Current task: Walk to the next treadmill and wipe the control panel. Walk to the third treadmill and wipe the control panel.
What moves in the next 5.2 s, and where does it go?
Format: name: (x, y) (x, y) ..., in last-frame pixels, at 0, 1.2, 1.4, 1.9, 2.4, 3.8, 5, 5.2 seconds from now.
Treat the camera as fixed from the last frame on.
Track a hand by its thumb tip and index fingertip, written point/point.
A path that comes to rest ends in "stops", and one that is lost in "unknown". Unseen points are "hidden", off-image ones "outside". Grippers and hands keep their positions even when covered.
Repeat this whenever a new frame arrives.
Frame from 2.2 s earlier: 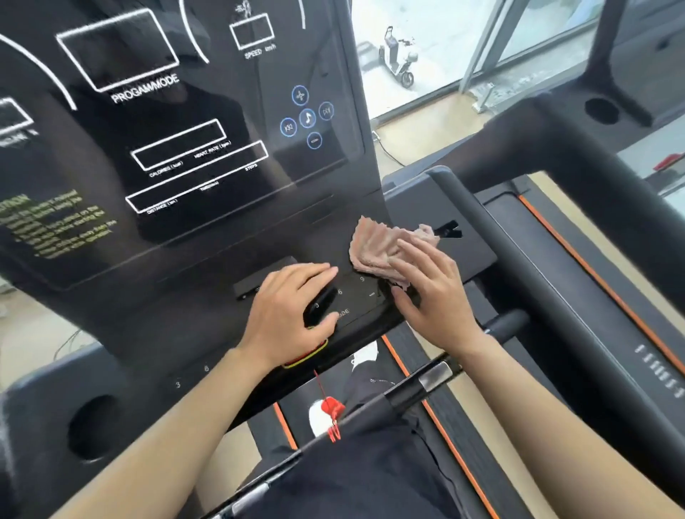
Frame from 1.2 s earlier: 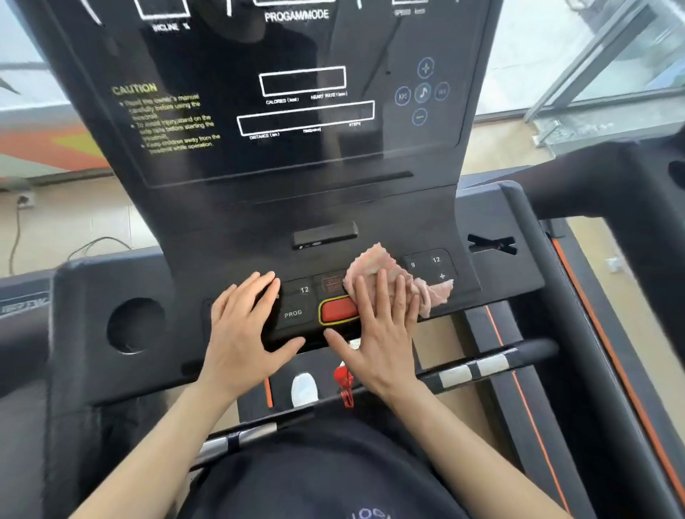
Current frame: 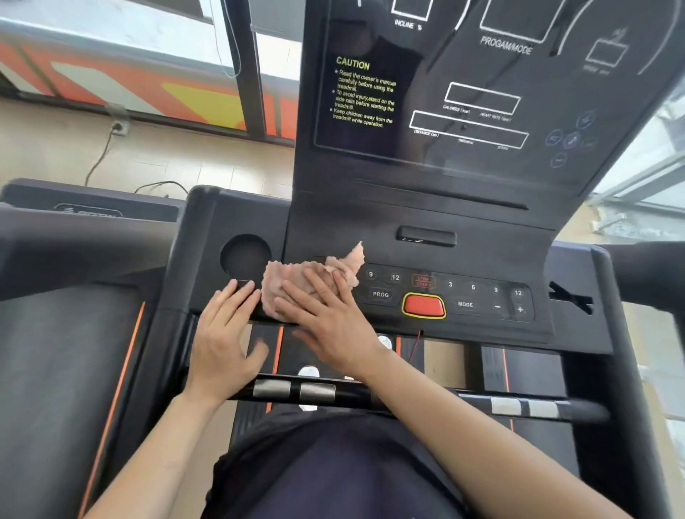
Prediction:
pink cleaning rag: (308, 282) (289, 359) (307, 399) outside outside hidden outside outside
left hand: (256, 337)/(256, 291) (289, 432)/(268, 390) (304, 469)/(275, 428) outside outside unknown
right hand: (295, 332)/(280, 302) (329, 347)/(282, 353) (341, 391)/(306, 400) outside outside outside outside outside

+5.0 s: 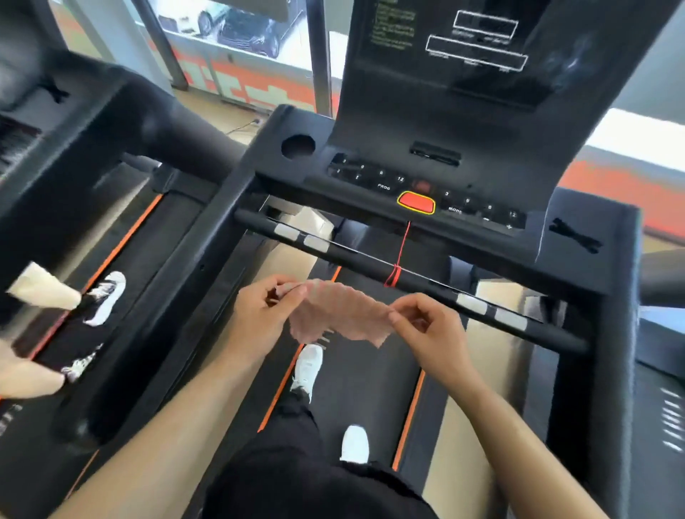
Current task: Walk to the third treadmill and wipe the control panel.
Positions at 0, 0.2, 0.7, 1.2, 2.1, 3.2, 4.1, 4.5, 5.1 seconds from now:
pink cleaning rag: (336, 311) (342, 239) (350, 115) (362, 77) (380, 28) (420, 67) (491, 30) (482, 74) outside
left hand: (301, 289)/(305, 288) (305, 210)/(309, 207) (323, 85)/(323, 83) (336, 69)/(337, 76) (338, 98)/(340, 83) (343, 109)/(341, 89) (398, 128)/(407, 101) (395, 136)/(411, 108) (395, 129)/(410, 109)
right hand: (393, 318)/(389, 318) (395, 238)/(391, 233) (402, 94)/(394, 89) (373, 56)/(376, 40) (360, 55)/(352, 16) (399, 90)/(410, 43) (463, 44)/outside (458, 83)/(493, 41) outside

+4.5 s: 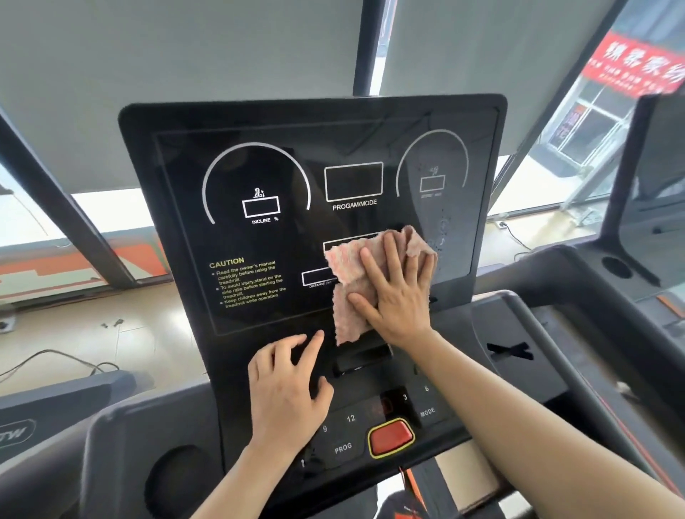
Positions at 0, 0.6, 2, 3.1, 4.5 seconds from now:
pink cleaning rag: (375, 278) (427, 162) (455, 287) (452, 315) (263, 389)
left hand: (319, 380)/(315, 337) (318, 380)/(315, 339) (348, 366)/(342, 330) (432, 319)/(458, 296) (255, 430)/(240, 396)
right hand: (353, 292)/(365, 245) (401, 169)/(431, 126) (447, 302)/(462, 256) (465, 363)/(468, 333) (447, 371)/(460, 348)

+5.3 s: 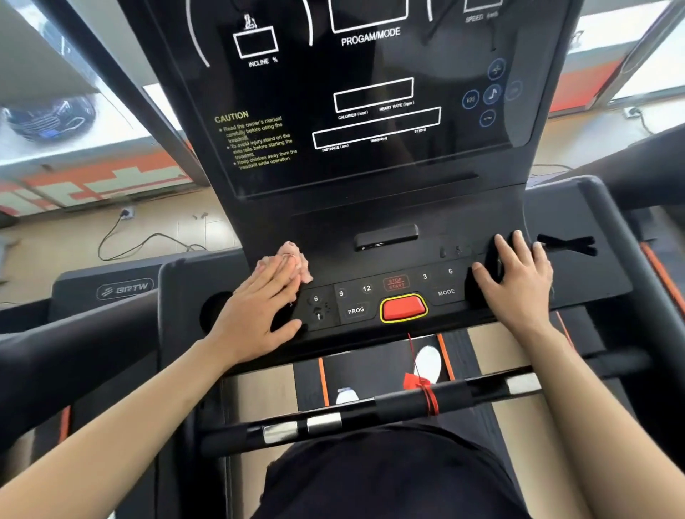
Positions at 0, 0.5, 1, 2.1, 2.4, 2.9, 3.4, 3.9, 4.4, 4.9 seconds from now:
pink cleaning rag: (287, 268) (366, 241) (438, 223) (536, 224) (522, 223) (539, 258) (530, 266) (460, 274) (425, 286) (347, 292)
left hand: (299, 317)/(299, 271) (370, 299)/(383, 251) (448, 280)/(472, 245) (501, 265)/(524, 228) (437, 250)/(445, 226) (400, 288)/(388, 239) (399, 291)/(388, 240) (391, 302)/(386, 250) (305, 348)/(261, 302) (305, 346)/(257, 303)
right hand: (479, 264)/(500, 239) (481, 268)/(500, 243) (493, 283)/(505, 258) (534, 289)/(540, 274) (509, 247)/(509, 212) (503, 295)/(495, 264) (509, 277)/(544, 252) (447, 311)/(449, 270) (412, 320)/(430, 278) (336, 331)/(343, 289)

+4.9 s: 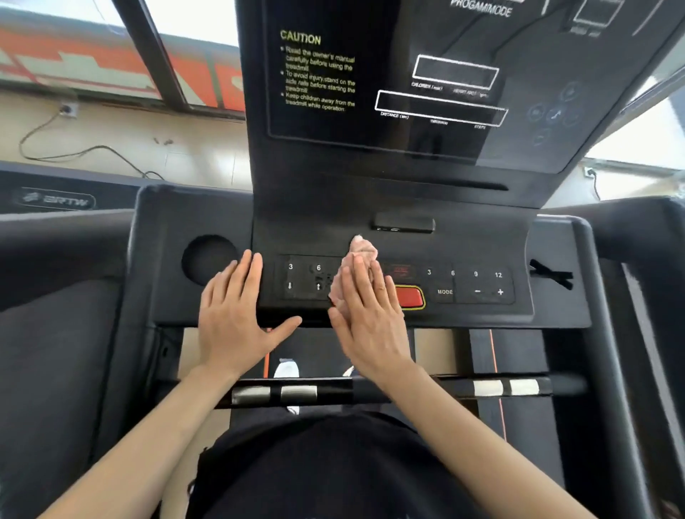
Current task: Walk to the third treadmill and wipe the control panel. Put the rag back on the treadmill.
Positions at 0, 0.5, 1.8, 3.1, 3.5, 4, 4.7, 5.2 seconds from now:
pink cleaning rag: (355, 270) (264, 298) outside outside outside outside outside outside
left hand: (297, 314)/(253, 257) (239, 333)/(229, 282) outside outside outside outside outside outside
right hand: (335, 306)/(350, 265) (269, 326)/(250, 305) outside outside outside outside outside outside

